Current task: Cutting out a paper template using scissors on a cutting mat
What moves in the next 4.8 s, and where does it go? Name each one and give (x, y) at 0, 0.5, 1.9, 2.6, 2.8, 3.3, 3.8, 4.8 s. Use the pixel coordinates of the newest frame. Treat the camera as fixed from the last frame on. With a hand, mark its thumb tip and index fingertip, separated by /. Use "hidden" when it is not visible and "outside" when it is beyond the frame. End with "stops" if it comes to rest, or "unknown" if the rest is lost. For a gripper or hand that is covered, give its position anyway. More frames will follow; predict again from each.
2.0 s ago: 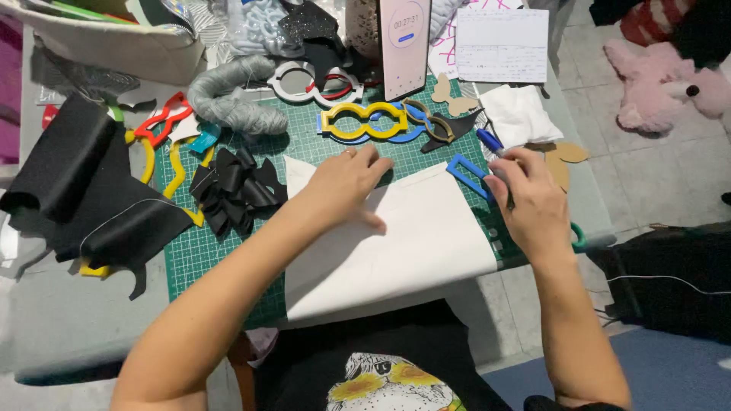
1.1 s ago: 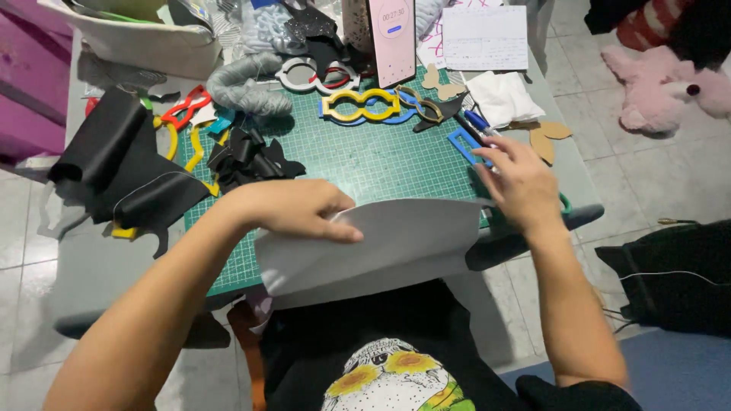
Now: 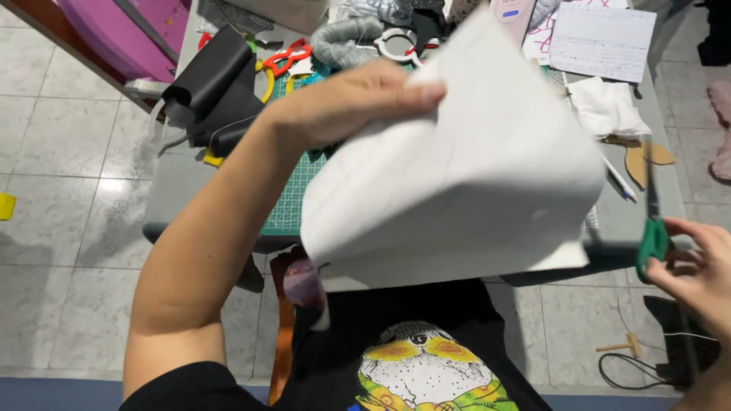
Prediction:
large white sheet with shiny pink side: (457, 183) (396, 112) (339, 149) (335, 156) (334, 157) stops
green-handled scissors: (653, 223) (611, 258) (475, 291) (424, 252) (424, 253) (418, 244) (410, 244) (404, 235)
left hand: (436, 96)/(396, 133) (308, 5)/outside (347, 218)/(332, 194) (340, 219)/(328, 188) (338, 219)/(327, 189) (345, 228)/(323, 191) (348, 233)/(330, 198) (351, 221)/(335, 200)
right hand: (645, 263)/(662, 222) (563, 287)/(564, 275) (471, 323)/(453, 310) (426, 282)/(432, 289) (419, 283)/(434, 290) (413, 271)/(421, 279) (402, 261)/(398, 280) (399, 249)/(393, 270)

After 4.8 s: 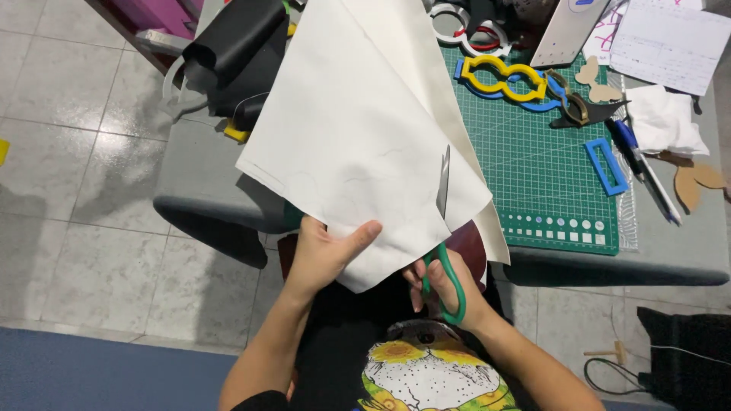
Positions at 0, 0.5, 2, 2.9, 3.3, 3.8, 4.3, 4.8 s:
large white sheet with shiny pink side: (365, 154) (364, 157) (363, 160) (382, 166) (375, 157) (384, 161) (391, 158) (399, 161)
green-handled scissors: (440, 245) (445, 253) (450, 254) (472, 234) (474, 238) (477, 235) (476, 234) (476, 227)
left hand: (383, 224)/(365, 197) (373, 231)/(356, 199) (350, 237)/(341, 183) (342, 213)/(343, 153) (343, 210)/(349, 157) (342, 213)/(358, 165) (342, 212)/(358, 175) (345, 208)/(365, 146)
right hand: (432, 260)/(419, 278) (434, 273)/(436, 294) (442, 277)/(446, 295) (482, 241)/(483, 277) (483, 261)/(494, 277) (502, 266)/(496, 274) (501, 278)/(509, 278) (492, 271)/(503, 268)

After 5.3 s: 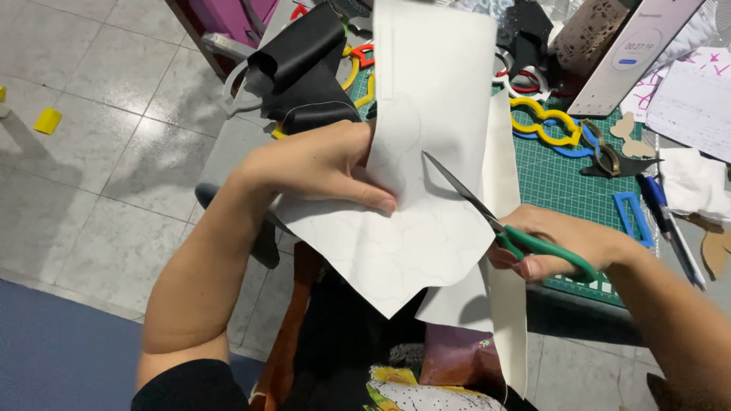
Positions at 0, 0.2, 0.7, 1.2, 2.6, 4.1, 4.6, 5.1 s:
green-handled scissors: (501, 231) (498, 229) (504, 231) (490, 230) (429, 244) (433, 226) (441, 229) (442, 210)
left hand: (390, 212)/(392, 188) (382, 206)/(401, 159) (395, 176)/(404, 96) (396, 184)/(396, 93) (402, 171)/(397, 172) (374, 155)/(380, 178) (366, 149)/(366, 177) (388, 159)/(364, 194)
right hand: (524, 268)/(521, 268) (519, 273)/(522, 263) (523, 276)/(524, 272) (501, 274)/(517, 257) (415, 267)/(415, 294) (419, 264)/(439, 272) (446, 266)/(446, 281) (457, 248)/(465, 250)

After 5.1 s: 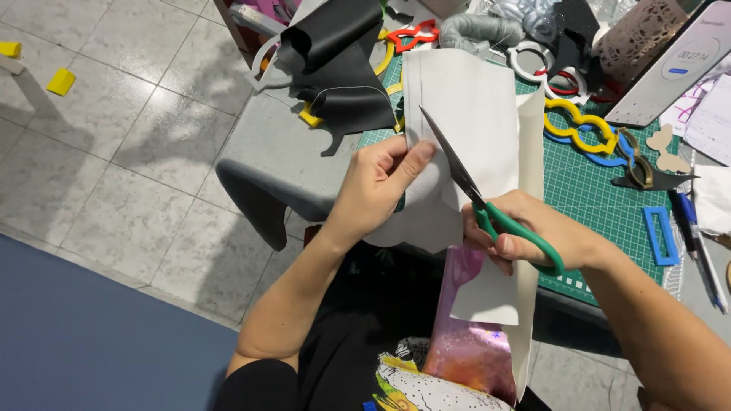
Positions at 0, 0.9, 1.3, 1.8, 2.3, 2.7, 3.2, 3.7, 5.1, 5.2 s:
large white sheet with shiny pink side: (477, 183) (478, 182) (485, 190) (481, 196) (483, 202) (485, 202) (489, 188) (480, 182) outside outside
white cut-out piece with long tail: hidden hidden hidden hidden hidden hidden hidden (410, 209) (384, 258) (396, 251)
green-handled scissors: (481, 205) (470, 205) (451, 204) (440, 209) (441, 207) (447, 200) (449, 186) (540, 195) outside outside
left hand: (430, 148)/(399, 182) (426, 157)/(405, 191) (424, 137)/(423, 160) (422, 141)/(423, 164) (424, 153)/(430, 174) (427, 158)/(428, 179) (424, 155)/(423, 177) (411, 161)/(416, 183) (379, 237)/(378, 260) (391, 231)/(389, 256)
right hand: (499, 246)/(497, 249) (459, 250)/(466, 248) (437, 239)/(439, 246) (417, 242)/(423, 254) (418, 235)/(418, 250) (422, 226)/(423, 241) (424, 211)/(429, 230) (512, 187)/(502, 206) outside outside

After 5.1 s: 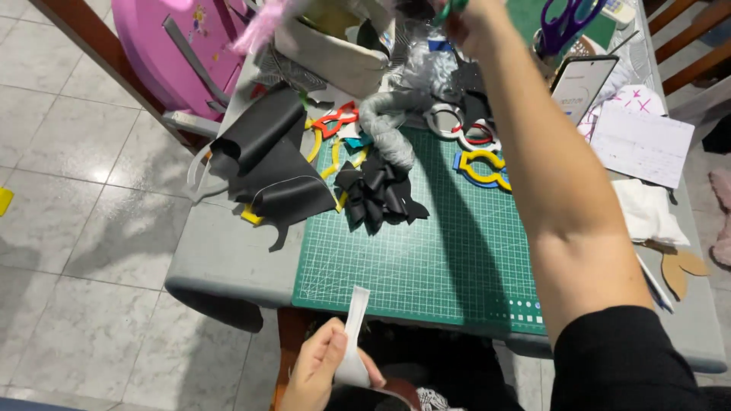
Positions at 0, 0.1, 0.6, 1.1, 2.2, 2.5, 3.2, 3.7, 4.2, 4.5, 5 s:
large white sheet with shiny pink side: (274, 17) (255, 10) hidden hidden hidden hidden hidden hidden hidden hidden hidden
white cut-out piece with long tail: (354, 348) (365, 338) (460, 279) (510, 271) (467, 263) (468, 296) (461, 279) (459, 280) (470, 279) (474, 261) (441, 269)
green-handled scissors: (445, 11) (452, 34) (561, 282) (583, 269) (610, 327) (606, 308) (533, 349) (532, 350) (533, 345) (571, 333) (527, 287)
left hand: (345, 329)/(350, 351) (355, 321)/(360, 344) (426, 203)/(444, 211) (475, 295)/(486, 281) (528, 338)/(508, 299) (536, 323)/(498, 293) (515, 303)/(515, 312) (516, 307)/(518, 312) (531, 299)/(542, 308) (555, 301)/(522, 292) (469, 305)/(442, 299)
right hand: (438, 11)/(423, 0) (432, 18)/(422, 22) (524, 324)/(526, 299) (538, 289)/(550, 276) (546, 339)/(570, 336) (546, 320)/(566, 309) (534, 394)/(504, 378) (529, 389)/(507, 380) (516, 373)/(511, 377) (552, 341)/(541, 358) (510, 298)/(513, 282)

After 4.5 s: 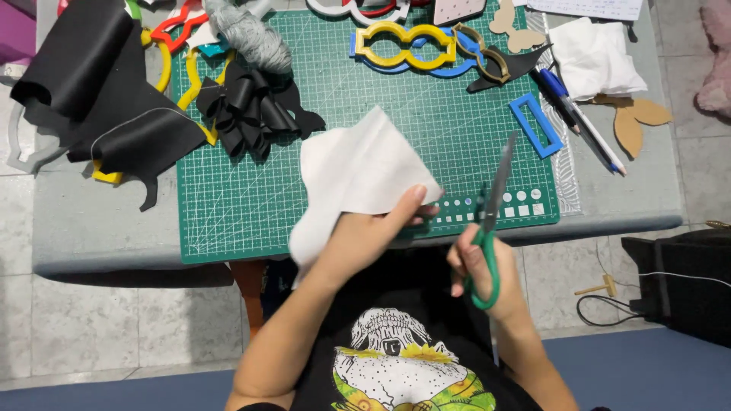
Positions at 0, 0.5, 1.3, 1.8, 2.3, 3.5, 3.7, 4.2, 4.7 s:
white cut-out piece with long tail: (360, 171) (314, 190) (410, 166) (395, 161) (393, 155) (401, 169) stops
green-handled scissors: (489, 228) (426, 188) (474, 210) (475, 226) (432, 285) (433, 285) (434, 285) (435, 281) (433, 278)
tiny pink triangular scrap: hidden (401, 150) (448, 143) (475, 139) stops
left hand: (448, 199)/(429, 195) (349, 226)/(328, 224) (414, 229)/(404, 201) (406, 226)/(403, 236) (408, 231)/(408, 240) (409, 242)/(407, 252) (409, 242)/(409, 252) (416, 237)/(416, 243) (420, 240)/(419, 246)
right hand: (465, 242)/(462, 261) (402, 206)/(414, 186) (432, 241)/(436, 230) (433, 271)/(438, 263) (429, 330)/(428, 314) (424, 328)/(430, 314) (425, 329)/(431, 316) (427, 326)/(426, 316) (425, 322)/(417, 311)

